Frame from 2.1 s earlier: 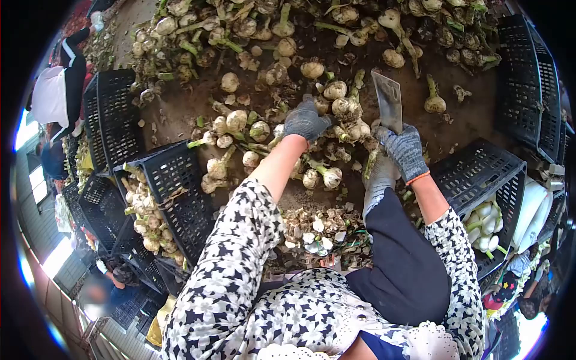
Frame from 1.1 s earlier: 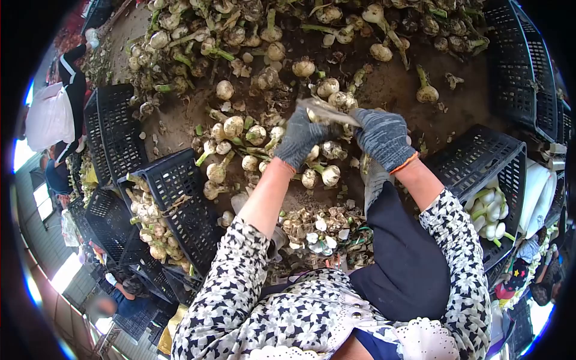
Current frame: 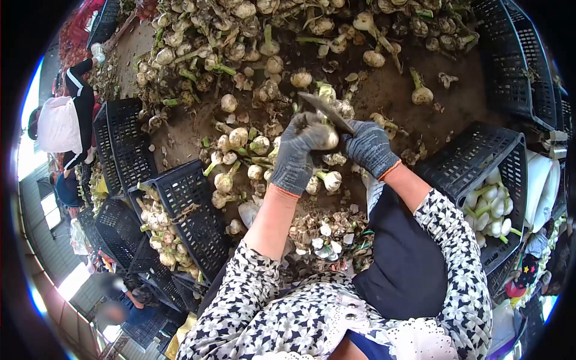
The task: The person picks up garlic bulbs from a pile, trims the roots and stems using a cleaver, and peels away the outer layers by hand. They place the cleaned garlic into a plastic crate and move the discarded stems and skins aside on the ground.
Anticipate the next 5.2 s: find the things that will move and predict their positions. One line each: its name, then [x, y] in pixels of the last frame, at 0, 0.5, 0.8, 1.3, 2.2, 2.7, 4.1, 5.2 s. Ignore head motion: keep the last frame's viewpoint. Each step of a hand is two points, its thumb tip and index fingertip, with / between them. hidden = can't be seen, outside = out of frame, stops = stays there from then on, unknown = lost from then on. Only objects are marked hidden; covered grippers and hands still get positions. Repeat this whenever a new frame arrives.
metal cleaver: [326, 112] [339, 121] [351, 99] [362, 104] [343, 100] [324, 113] [292, 119] [332, 100]
garlic bulb: [326, 138] [316, 156] [281, 170] [239, 189] stops
garlic bulb: hidden hidden [305, 147] [302, 142] [310, 124] [320, 168] hidden hidden
garlic bulb: hidden hidden hidden hidden hidden hidden [293, 114] [319, 124]
left hand: [330, 134]/[324, 116] [313, 159]/[316, 147] [231, 188]/[234, 165] [307, 154]/[305, 126] [336, 139]/[311, 112] [324, 142]/[322, 131] [302, 134]/[286, 97] [330, 137]/[315, 104]
right hand: [347, 138]/[346, 133] [358, 139]/[362, 134] [355, 128]/[365, 126] [368, 128]/[373, 127] [352, 136]/[351, 133] [345, 132]/[345, 126] [330, 123]/[324, 110] [340, 134]/[343, 130]

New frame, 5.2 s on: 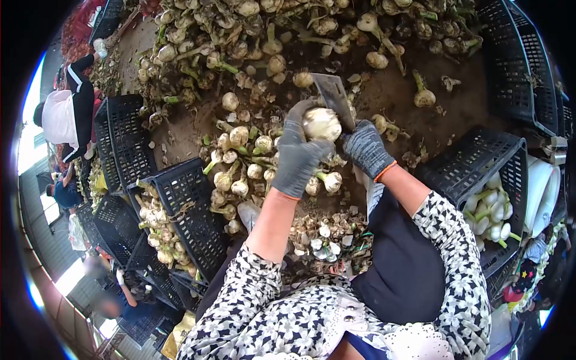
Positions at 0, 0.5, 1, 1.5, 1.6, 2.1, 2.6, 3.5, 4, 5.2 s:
metal cleaver: [335, 101] [342, 106] [347, 104] [281, 147] [281, 153] [342, 107] [306, 131] [340, 111] [303, 126] [390, 100]
garlic bulb: [321, 124] [263, 178] [203, 190] [203, 190] [203, 190] [203, 190] [203, 190] hidden hidden hidden
garlic bulb: [264, 144] [270, 145] [277, 145] [285, 146] [287, 145] [298, 150] [307, 160] hidden hidden hidden
garlic bulb: hidden hidden hidden hidden hidden hidden [276, 145] [281, 146] [294, 134] [352, 105]
left hand: [332, 138]/[317, 104] [248, 165]/[256, 153] [263, 146]/[258, 145] [291, 165]/[280, 134] [299, 165]/[287, 135] [324, 164]/[299, 132] [306, 148]/[303, 139] [290, 157]/[273, 147] [290, 152]/[291, 130] [338, 76]/[368, 87]
right hand: [341, 134]/[345, 131] [351, 132]/[360, 131] [345, 133]/[351, 131] [315, 151]/[311, 140] [317, 154]/[312, 145] [348, 133]/[353, 132] [329, 148]/[328, 138] [341, 143]/[350, 138] [326, 145]/[328, 135] [377, 134]/[377, 130]

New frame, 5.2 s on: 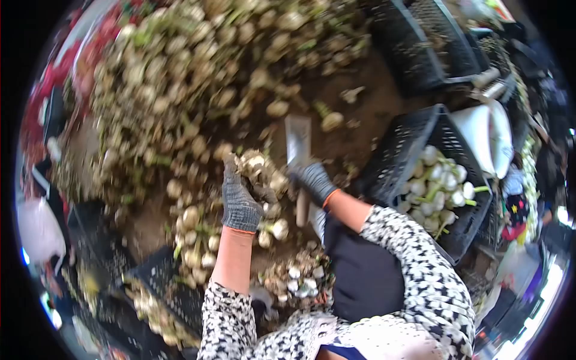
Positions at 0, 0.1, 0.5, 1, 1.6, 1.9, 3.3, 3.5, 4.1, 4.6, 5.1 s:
metal cleaver: [298, 140] [301, 156] [294, 145] [277, 157] [224, 220] [230, 223] [244, 224] [237, 207] [250, 169] [307, 205] [295, 154]
garlic bulb: [255, 166] [312, 94] hidden hidden hidden hidden hidden hidden hidden hidden hidden
garlic bulb: hidden hidden hidden [223, 232] [224, 217] [232, 213] [238, 211] [238, 216] [237, 212] hidden hidden
left hand: [232, 151]/[261, 147] [279, 91]/[307, 86] [229, 179]/[234, 186] [220, 239]/[206, 232] [242, 224]/[232, 211] [251, 218]/[245, 211] [246, 227]/[244, 209] [254, 227]/[247, 205] [245, 225]/[237, 199] [372, 76]/[362, 57] [236, 256]/[214, 244]
right hand: [297, 175]/[297, 172] [290, 174]/[292, 173] [292, 177]/[291, 177] [272, 188]/[275, 184] [249, 215]/[241, 207] [258, 216]/[249, 208] [277, 208]/[258, 195] [269, 204]/[258, 196] [266, 200]/[271, 197] [296, 165]/[293, 172] [285, 183]/[290, 183]

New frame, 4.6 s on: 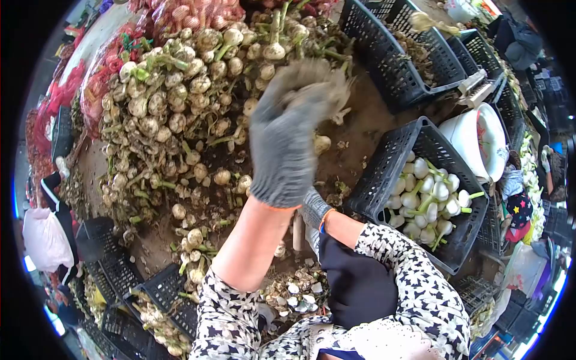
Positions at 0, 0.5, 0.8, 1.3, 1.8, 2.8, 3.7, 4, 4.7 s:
metal cleaver: [298, 225] [282, 179] [274, 180] [221, 244] [258, 175] [235, 207] [248, 207] [246, 202] [272, 181]
garlic bulb: [244, 255] [244, 255] [235, 250] [216, 238] [210, 246] [252, 266] [198, 308] [198, 308] hidden
small garlic bulb: [230, 261] [230, 261] [230, 261] [230, 261] [230, 261] [230, 261] [231, 262] [221, 252] hidden
left hand: [317, 112]/[313, 94] [237, 273]/[216, 262] [251, 257]/[246, 240] [230, 242]/[223, 229] [237, 242]/[215, 227] [249, 242]/[252, 238] [240, 262]/[228, 262] [221, 252]/[223, 245] [231, 234]/[234, 236]
right hand: [286, 188]/[284, 195] [275, 205]/[280, 205] [274, 209]/[274, 206] [244, 237]/[234, 229] [270, 198]/[272, 194] [248, 220]/[245, 214] [256, 226]/[265, 217] [257, 224]/[264, 219] [279, 209]/[276, 210]

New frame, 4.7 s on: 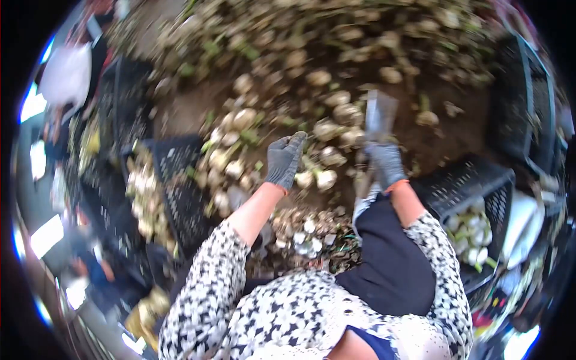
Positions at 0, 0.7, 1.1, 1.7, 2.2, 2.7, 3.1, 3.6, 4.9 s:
metal cleaver: [380, 115] [357, 112] [300, 133] [379, 99] [329, 117] [359, 111] [347, 122] [300, 150] [327, 130]
large garlic bulb: [245, 118] [264, 114] [303, 124] [319, 129] [322, 156] [234, 170] hidden hidden hidden
garlic bulb with green stem: hidden hidden [275, 143] [275, 143] [275, 143] [275, 143] [282, 144] [305, 142] [308, 183]
left hand: [306, 138]/[306, 142] [267, 128]/[264, 105] [310, 131]/[303, 116] [343, 141]/[323, 111] [324, 131]/[326, 126] [252, 159]/[250, 137] [293, 151]/[275, 134] [319, 157]/[311, 140] [325, 173]/[330, 152]
right hand: [368, 145]/[363, 145] [352, 136]/[347, 135] [332, 147]/[327, 127] [370, 129]/[371, 126] [348, 137]/[348, 129] [363, 134]/[366, 131] [352, 143]/[358, 137] [337, 159]/[330, 147] [350, 145]/[354, 141]

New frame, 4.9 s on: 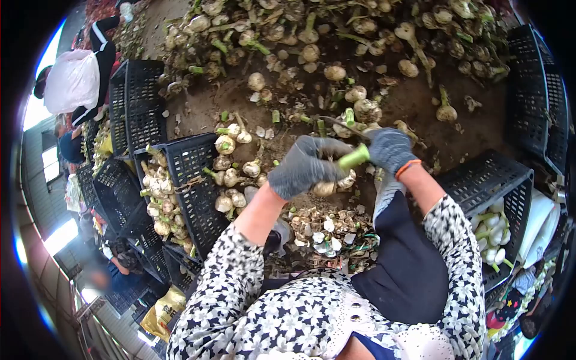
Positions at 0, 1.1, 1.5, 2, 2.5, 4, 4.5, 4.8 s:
metal cleaver: [344, 127] [311, 125] [393, 100] [354, 119] [389, 109] [389, 104] [360, 125] [407, 97]
garlic bulb: hidden [317, 115] [347, 135] [351, 150] [270, 169] hidden hidden hidden
garlic bulb: hidden hidden hidden hidden hidden [244, 184] [325, 176] [248, 182]
left hand: [342, 173]/[346, 151] [322, 121]/[325, 115] [373, 153]/[355, 119] [354, 127]/[356, 123] [285, 170]/[281, 158] [261, 159]/[263, 159] [340, 149]/[344, 142] [266, 166]/[259, 161]
right hand: [368, 142]/[372, 138] [346, 137]/[342, 122] [385, 128]/[385, 129] [374, 138]/[376, 132] [389, 133]/[391, 132] [387, 129]/[390, 128] [381, 136]/[380, 132] [399, 124]/[404, 125]

